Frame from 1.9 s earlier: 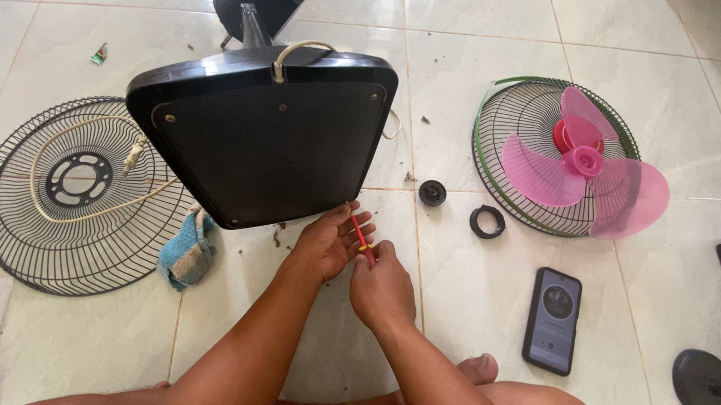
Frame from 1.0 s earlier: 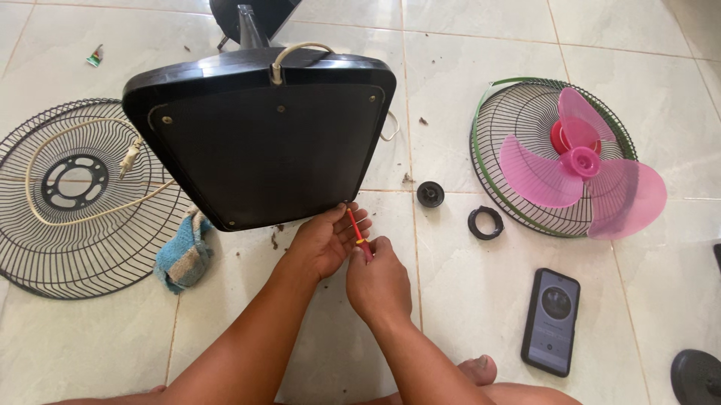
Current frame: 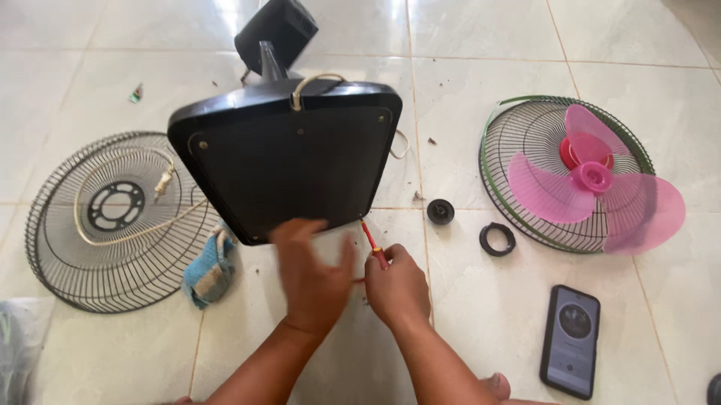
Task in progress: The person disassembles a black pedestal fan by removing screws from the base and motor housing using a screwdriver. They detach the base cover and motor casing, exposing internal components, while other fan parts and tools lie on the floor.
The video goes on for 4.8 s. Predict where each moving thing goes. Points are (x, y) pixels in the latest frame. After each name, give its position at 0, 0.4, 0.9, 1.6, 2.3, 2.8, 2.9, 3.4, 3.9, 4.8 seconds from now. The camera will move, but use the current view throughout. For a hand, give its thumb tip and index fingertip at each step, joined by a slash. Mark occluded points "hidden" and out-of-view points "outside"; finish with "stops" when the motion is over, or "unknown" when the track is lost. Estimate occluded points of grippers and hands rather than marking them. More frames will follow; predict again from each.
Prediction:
red and yellow screwdriver: (376, 249) (378, 245) (383, 242) (385, 238) (386, 234) (381, 235) (379, 236) (379, 236) (378, 239) (375, 242)
black fan body with base: (290, 161) (283, 145) (275, 140) (272, 139) (270, 138) (264, 134) (265, 135) (263, 136) (264, 139) (263, 143)
left hand: (350, 234)/(322, 217) (380, 195)/(379, 193) (375, 190)/(375, 189) (376, 189)/(369, 191) (377, 185)/(369, 191) (375, 182)/(369, 188) (376, 181)/(369, 188) (374, 186)/(368, 190) stops
right hand: (373, 259)/(382, 263) (379, 255)/(383, 256) (378, 255)/(396, 247) (385, 249)/(391, 257) (392, 243)/(394, 255) (387, 242)/(389, 258) (386, 239)/(384, 263) (377, 244)/(384, 260) (373, 251)/(390, 257) (370, 253)/(388, 254)

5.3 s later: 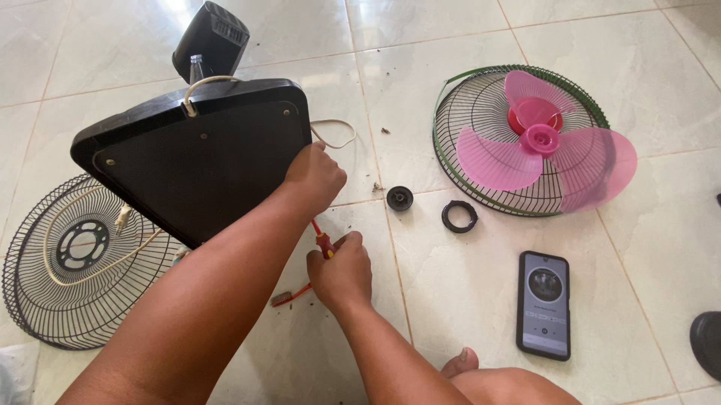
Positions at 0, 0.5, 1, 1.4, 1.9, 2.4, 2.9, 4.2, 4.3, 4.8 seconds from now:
left hand: (322, 188)/(317, 194) (322, 190)/(317, 194) (321, 191)/(318, 196) (325, 190)/(321, 195) (326, 190)/(322, 195) (321, 192)/(318, 196) (332, 219)/(325, 214) (314, 199)/(316, 190) (317, 205)/(315, 191) (311, 200)/(316, 190)
right hand: (316, 250)/(338, 249) (321, 238)/(325, 256) (319, 244)/(326, 257) (324, 251)/(333, 256) (318, 257)/(332, 258) (317, 241)/(312, 261) (316, 251)/(328, 250) (317, 239)/(314, 254) stops

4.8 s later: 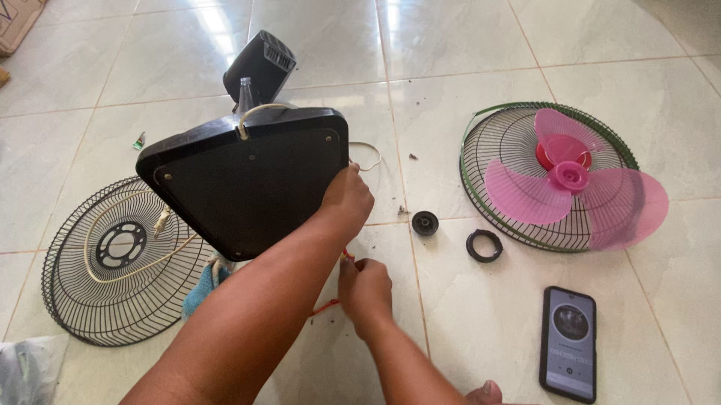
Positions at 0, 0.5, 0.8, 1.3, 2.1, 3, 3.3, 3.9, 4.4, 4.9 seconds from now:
red and yellow screwdriver: (348, 258) (353, 254) (349, 255) (350, 254) (349, 255) (370, 247) (372, 187) (384, 191) (356, 190) (322, 231)
left hand: (341, 221)/(346, 212) (347, 215)/(347, 212) (349, 212)/(346, 210) (348, 212)/(347, 210) (347, 214)/(345, 214) (351, 222)/(353, 223) (313, 182)/(308, 150) (343, 104)/(339, 111) (297, 183)/(277, 161) (275, 169)/(243, 130)
right hand: (347, 261)/(346, 276) (357, 272)/(359, 266) (346, 258)/(343, 273) (351, 269)/(355, 266) (345, 265)/(355, 267) (368, 254)/(384, 252) (364, 194)/(375, 196) (375, 196)/(377, 206) (349, 199)/(358, 194) (322, 241)/(333, 231)

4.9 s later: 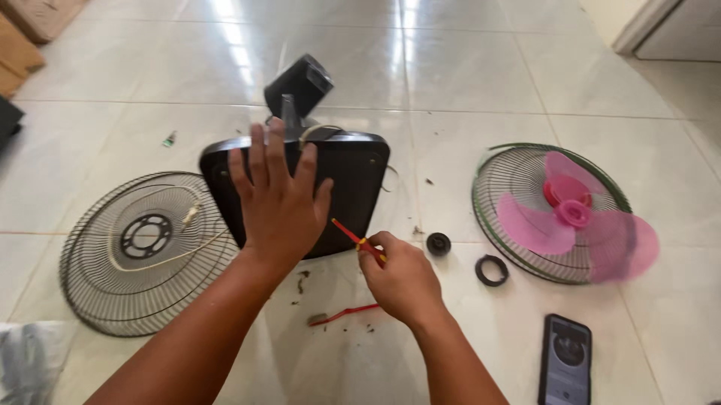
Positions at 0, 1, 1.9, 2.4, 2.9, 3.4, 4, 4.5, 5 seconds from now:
red and yellow screwdriver: (363, 243) (382, 252) (376, 263) (377, 265) (378, 268) (379, 269) (378, 269) (378, 266) (410, 249)
red toothbrush: (349, 311) (349, 311) (304, 301) (287, 298) (295, 294) (300, 282) (315, 285) (326, 288) (351, 282)
left hand: (330, 184)/(311, 148) (366, 236)/(357, 246) (380, 322)/(372, 304) (353, 296)/(359, 281) (364, 305)/(365, 289) (366, 307)/(369, 288) (361, 285)/(356, 285) (350, 284)/(351, 274) (237, 247)/(212, 231)
right hand: (364, 251)/(370, 244) (384, 266)/(388, 262) (378, 283)/(385, 271) (378, 281)/(386, 276) (375, 284)/(388, 277) (379, 290)/(389, 280) (377, 286)/(388, 279) (380, 286)/(389, 274) (402, 254)/(407, 256)

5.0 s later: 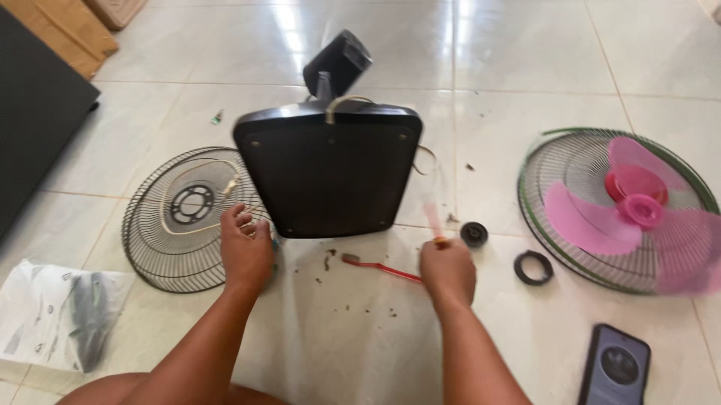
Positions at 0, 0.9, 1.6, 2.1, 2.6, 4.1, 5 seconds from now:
red and yellow screwdriver: (439, 240) (312, 204) (299, 202) (313, 201) (297, 199) (348, 259) (333, 271)
black fan body with base: (328, 169) (358, 163) (363, 163) stops
left hand: (266, 222)/(245, 205) (291, 189)/(284, 176) (300, 197)/(293, 187) (299, 195)/(295, 183) (302, 199)/(297, 188) (295, 198)/(305, 183) (306, 210)/(306, 198)
right hand: (430, 244)/(436, 247) (300, 214)/(323, 187) (289, 208)/(310, 185) (307, 213)/(327, 192) (293, 219)/(313, 199) (343, 275)/(360, 263) (329, 285)/(341, 271)

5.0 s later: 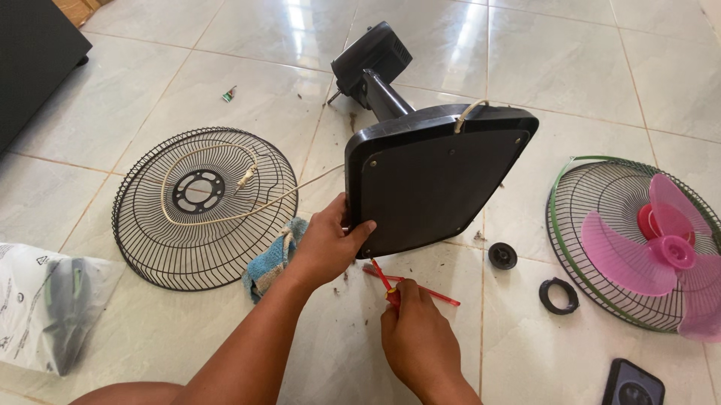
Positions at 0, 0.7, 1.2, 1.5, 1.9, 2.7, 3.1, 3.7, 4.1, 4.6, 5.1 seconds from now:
red and yellow screwdriver: (392, 292) (380, 298) (455, 280) (453, 276) (451, 276) (450, 272) (458, 267) (515, 203) stops
black fan body with base: (433, 181) (423, 183) (395, 176) (398, 177) (396, 178) (392, 179) (380, 177) (405, 181) (392, 182) (383, 183) (383, 186)
left hand: (372, 224)/(367, 208) (365, 226)/(359, 207) (340, 206)/(326, 187) (346, 206)/(330, 183) (347, 205)/(330, 183) (347, 213)/(326, 185) (336, 214)/(316, 187) (349, 176)/(292, 128) (461, 155)/(469, 79) (448, 150)/(453, 112) (446, 155)/(450, 119)
right hand: (390, 308)/(399, 292) (382, 297)/(372, 301) (454, 291)/(460, 284) (452, 289)/(459, 278) (450, 288)/(458, 278) (449, 279)/(452, 278) (459, 270)/(464, 282) (512, 216)/(519, 206) (515, 216)/(520, 206) (516, 217)/(518, 207) (520, 219)/(527, 200)

